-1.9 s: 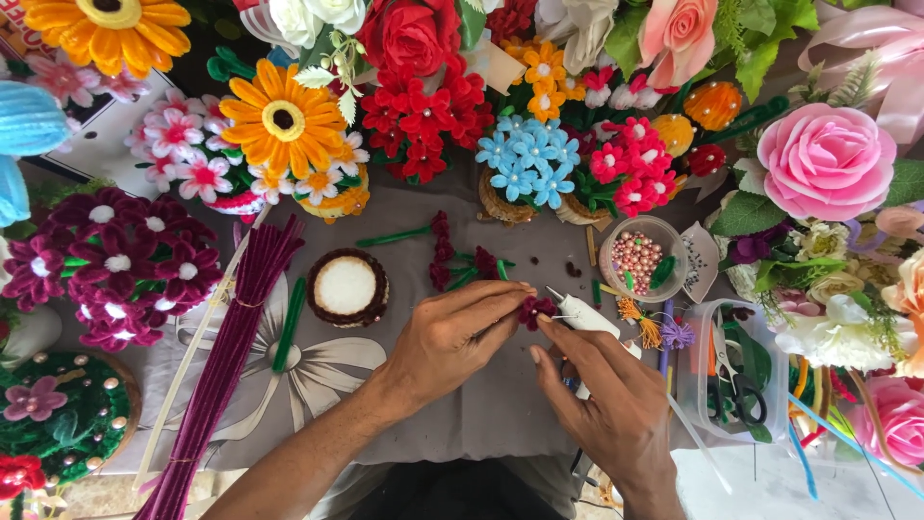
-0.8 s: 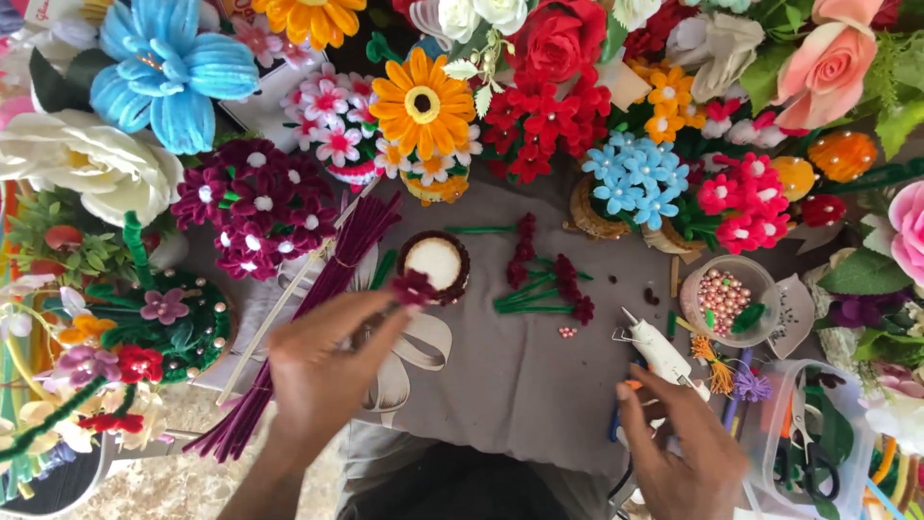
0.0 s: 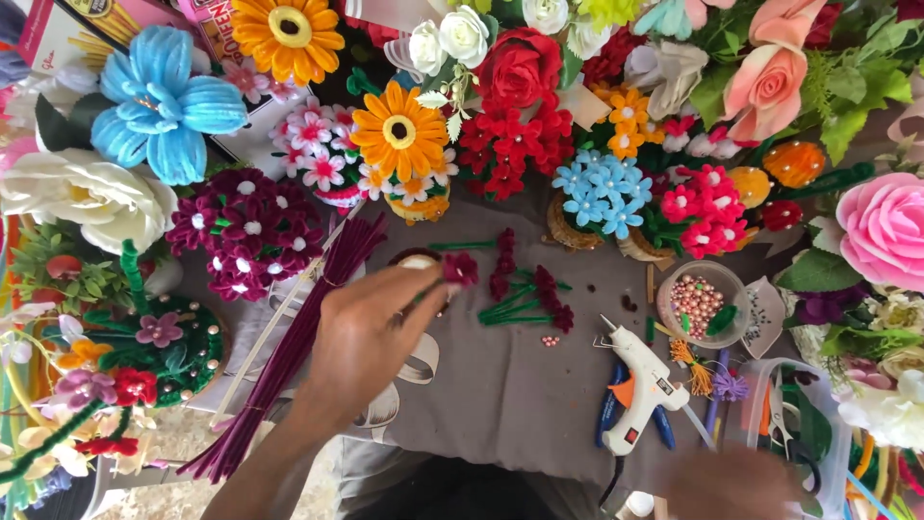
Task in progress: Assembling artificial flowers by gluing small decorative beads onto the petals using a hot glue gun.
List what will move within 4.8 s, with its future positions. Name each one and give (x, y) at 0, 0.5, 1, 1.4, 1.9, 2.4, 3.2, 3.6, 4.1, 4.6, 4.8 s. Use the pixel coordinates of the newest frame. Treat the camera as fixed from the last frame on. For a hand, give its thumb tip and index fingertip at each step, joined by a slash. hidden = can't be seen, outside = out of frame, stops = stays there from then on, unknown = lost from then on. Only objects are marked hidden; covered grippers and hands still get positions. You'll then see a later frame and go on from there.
white hot glue gun: (642, 378) (642, 378) (642, 378) (646, 384) (689, 428) (680, 414) (628, 386) (620, 383) stops
maroon pipe-cleaner flower with green stem: (455, 272) (449, 239) (444, 215) stops
maroon pipe-cleaner flower with green stem: hidden hidden hidden (567, 319) (569, 293) (558, 292) stops
left hand: (448, 294)/(450, 276) (477, 249)/(474, 239) (540, 335)/(535, 330) (535, 329)/(540, 334) (564, 312)/(570, 292) (563, 299)/(564, 272) (545, 298)/(554, 269) (547, 299)/(556, 272) stops
right hand: (618, 486)/(608, 453) (766, 502)/(742, 484) (621, 426)/(627, 448) (621, 415)/(633, 436) (640, 441)/(635, 434) (637, 421)/(664, 390) (603, 396)/(603, 376) (592, 391)/(606, 376) (589, 389)/(609, 379) (591, 389)/(613, 391) (590, 391)/(612, 390)

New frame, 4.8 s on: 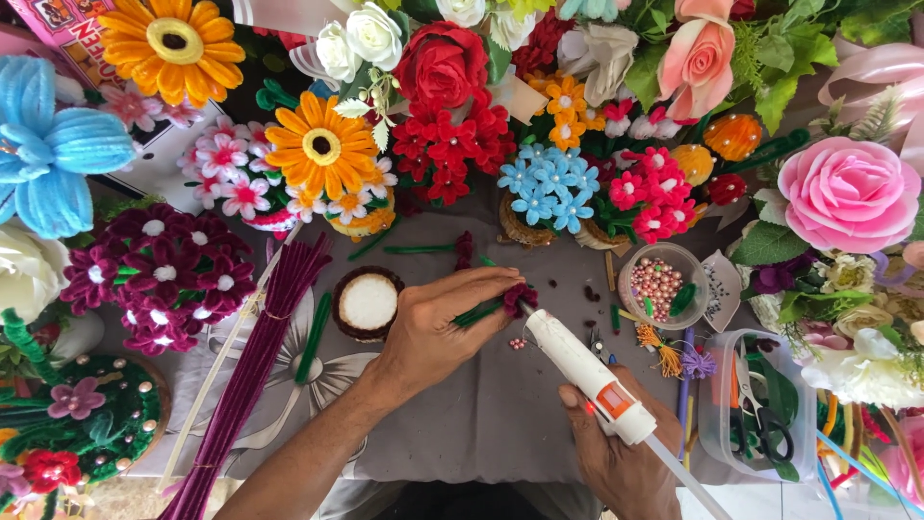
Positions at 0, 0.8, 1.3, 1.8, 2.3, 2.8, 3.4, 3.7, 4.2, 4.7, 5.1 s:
white hot glue gun: (592, 378) (593, 379) (593, 380) (603, 379) (606, 379) (617, 388) (723, 420) (672, 402) (598, 382) (644, 379) (624, 370)
maroon pipe-cleaner flower with green stem: (515, 300) (516, 302) (517, 302) (518, 302) (520, 303) (519, 303) (519, 300) (489, 280) (494, 285) (506, 295) (510, 302)
left hand: (515, 309)/(518, 280) (516, 312)/(520, 281) (517, 313)/(520, 282) (518, 314)/(521, 283) (518, 313)/(522, 283) (518, 315)/(521, 283) (516, 310)/(518, 281) (497, 287)/(492, 262) (497, 292)/(494, 266) (508, 307)/(506, 277) (509, 309)/(510, 281)
right hand: (563, 394)/(586, 389) (564, 394)/(590, 397) (563, 396)/(590, 400) (575, 397)/(595, 395) (574, 395)/(598, 395) (585, 411)/(615, 382) (716, 445)/(724, 394) (636, 417)/(618, 433) (559, 396)/(562, 453) (621, 373)/(604, 431) (609, 376)/(626, 453)

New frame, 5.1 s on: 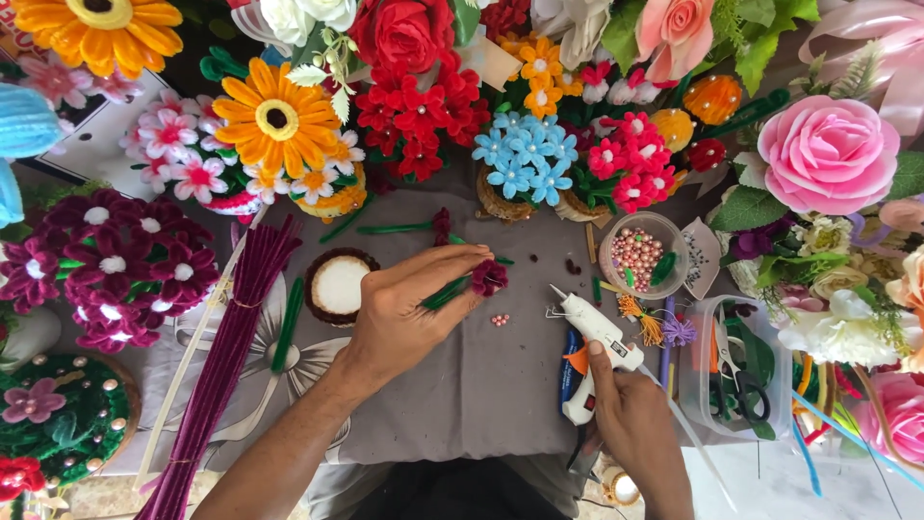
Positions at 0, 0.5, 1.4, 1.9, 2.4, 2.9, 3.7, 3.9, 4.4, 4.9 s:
white hot glue gun: (601, 344) (597, 347) (585, 323) stops
maroon pipe-cleaner flower with green stem: (485, 279) (484, 280) (490, 283) (490, 284) (503, 296) (509, 303) stops
small pink pearl bead: hidden hidden hidden (500, 348) (512, 309) hidden hidden hidden hidden hidden
left hand: (484, 286)/(484, 257) (485, 286)/(485, 257) (490, 291)/(488, 264) (488, 291)/(490, 263) (500, 308)/(503, 274) (503, 315)/(510, 281) stops
right hand: (589, 348)/(607, 423) (594, 366)/(615, 410) (511, 327)/(509, 312) (499, 363)/(504, 353) (517, 323)/(524, 308) (516, 324)/(516, 304) (517, 338)/(521, 311) stops

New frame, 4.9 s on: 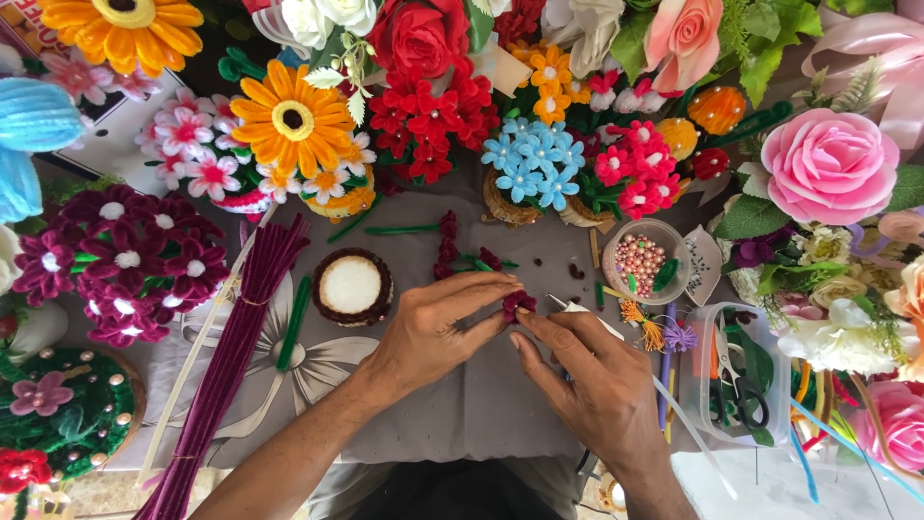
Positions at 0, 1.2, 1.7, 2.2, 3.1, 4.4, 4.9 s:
right hand: (519, 342)/(524, 313) (516, 346)/(523, 312) (522, 346)/(528, 314) (540, 328)/(554, 287) (527, 328)/(523, 300) (532, 349)/(548, 290) (532, 341)/(529, 329)

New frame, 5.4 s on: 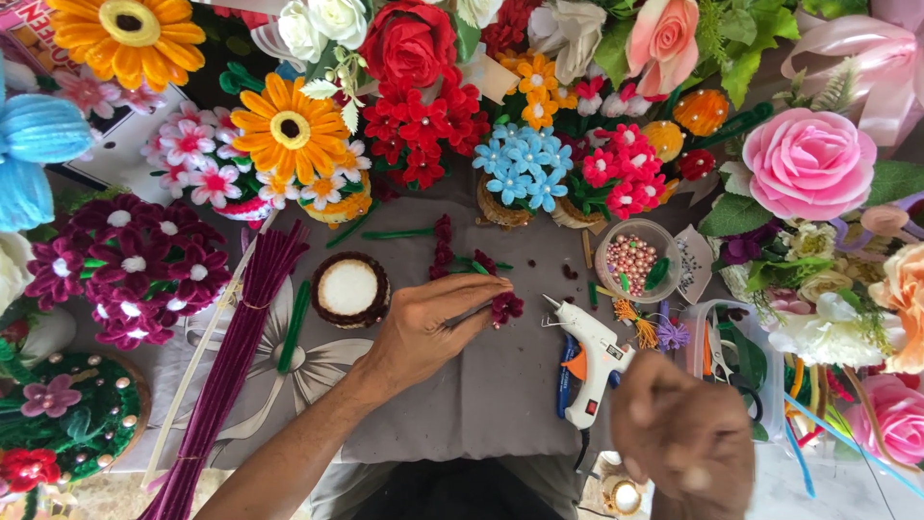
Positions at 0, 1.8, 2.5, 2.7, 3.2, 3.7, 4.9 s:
white hot glue gun: (596, 351) (596, 351) (596, 351) (596, 351) (601, 350) (653, 378) (622, 388)
maroon pipe-cleaner flower with green stem: (502, 308) hidden (456, 242) stops
maroon pipe-cleaner flower with green stem: hidden (483, 267) (483, 267) (491, 260) (495, 258) (505, 279) (513, 311)
left hand: (496, 314)/(507, 288) (441, 231)/(435, 232) (477, 278)/(469, 277) (483, 272)/(479, 271) (489, 282)/(490, 268) (501, 298)/(504, 277) (512, 318)/(518, 295)
right hand: (678, 473)/(677, 464) (610, 467)/(604, 483) (630, 448)/(655, 454) (609, 422)/(641, 430) (571, 397)/(590, 421) (605, 412)/(604, 410) (604, 402)/(593, 376)

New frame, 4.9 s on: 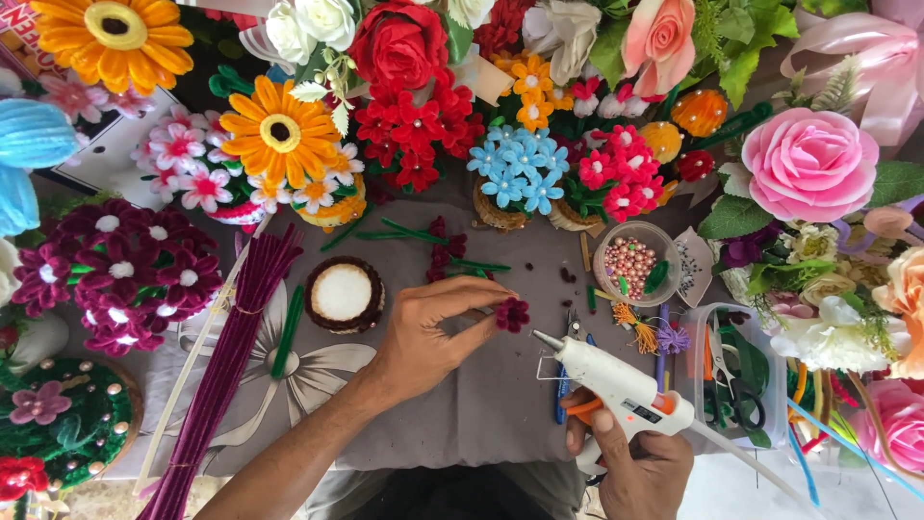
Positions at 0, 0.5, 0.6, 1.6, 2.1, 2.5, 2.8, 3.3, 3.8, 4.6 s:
white hot glue gun: (621, 393) (611, 398) (607, 395) (586, 392) (587, 397) (594, 400) (632, 408) (665, 404) (598, 348) (587, 335)
maroon pipe-cleaner flower with green stem: (510, 313) (515, 318) (515, 318) (518, 318) (519, 318) (520, 318) (516, 315) (477, 280) (469, 276) (486, 289)
left hand: (509, 321)/(514, 297) (506, 319)/(517, 300) (506, 319)/(517, 300) (510, 320)/(516, 302) (511, 321)/(516, 301) (513, 323)/(518, 301) (510, 319)/(516, 298) (471, 284)/(478, 267) (465, 279)/(466, 262) (479, 292)/(485, 277)
right hand: (603, 406)/(593, 380) (589, 404)/(596, 390) (584, 404)/(599, 386) (560, 411)/(590, 381) (563, 415)/(591, 384) (571, 415)/(596, 386) (600, 418)/(623, 389) (650, 415)/(623, 396) (581, 347)/(565, 373) (571, 353)/(608, 406)

